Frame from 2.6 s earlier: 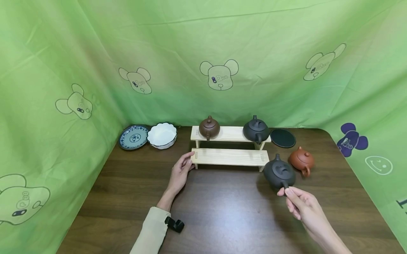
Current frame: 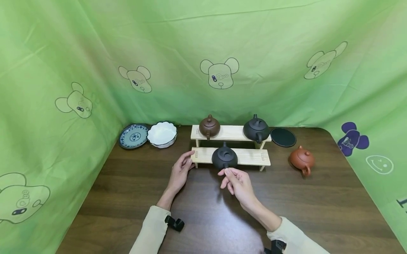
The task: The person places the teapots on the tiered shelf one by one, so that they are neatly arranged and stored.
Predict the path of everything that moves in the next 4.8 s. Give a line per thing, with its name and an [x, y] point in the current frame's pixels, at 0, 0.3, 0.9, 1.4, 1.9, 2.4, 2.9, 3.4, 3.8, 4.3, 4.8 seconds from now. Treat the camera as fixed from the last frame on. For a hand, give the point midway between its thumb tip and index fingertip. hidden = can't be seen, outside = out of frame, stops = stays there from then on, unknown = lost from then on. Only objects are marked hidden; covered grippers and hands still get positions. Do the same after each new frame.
flat black clay teapot: [225, 159] [220, 158] [214, 156] [210, 152] stops
right hand: [225, 174] [220, 174] [211, 170] [207, 167] [206, 165] [207, 165] [212, 166] [217, 168] [226, 167] [242, 163] [261, 161]

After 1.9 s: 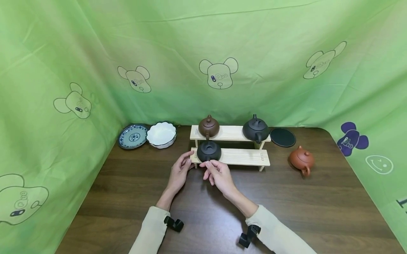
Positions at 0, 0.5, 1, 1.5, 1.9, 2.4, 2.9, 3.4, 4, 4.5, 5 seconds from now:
right hand: [205, 166] [206, 165] [211, 166] [217, 168] [226, 167] [242, 163] [260, 161] [275, 163] [299, 167] [314, 174] [316, 176]

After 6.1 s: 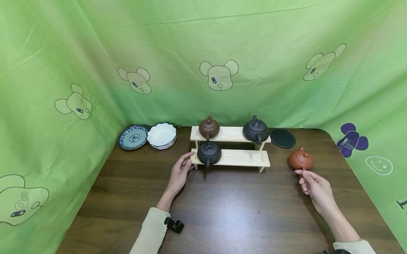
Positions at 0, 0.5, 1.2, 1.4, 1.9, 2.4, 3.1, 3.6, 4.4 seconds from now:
red-orange clay teapot: [301, 160] [302, 160] [302, 160] [301, 159] [291, 160] [276, 163] [261, 163] [256, 159] [253, 154]
right hand: [304, 172] [306, 172] [305, 173] [304, 173] [292, 177] [278, 180] [265, 179] [258, 174] [255, 168]

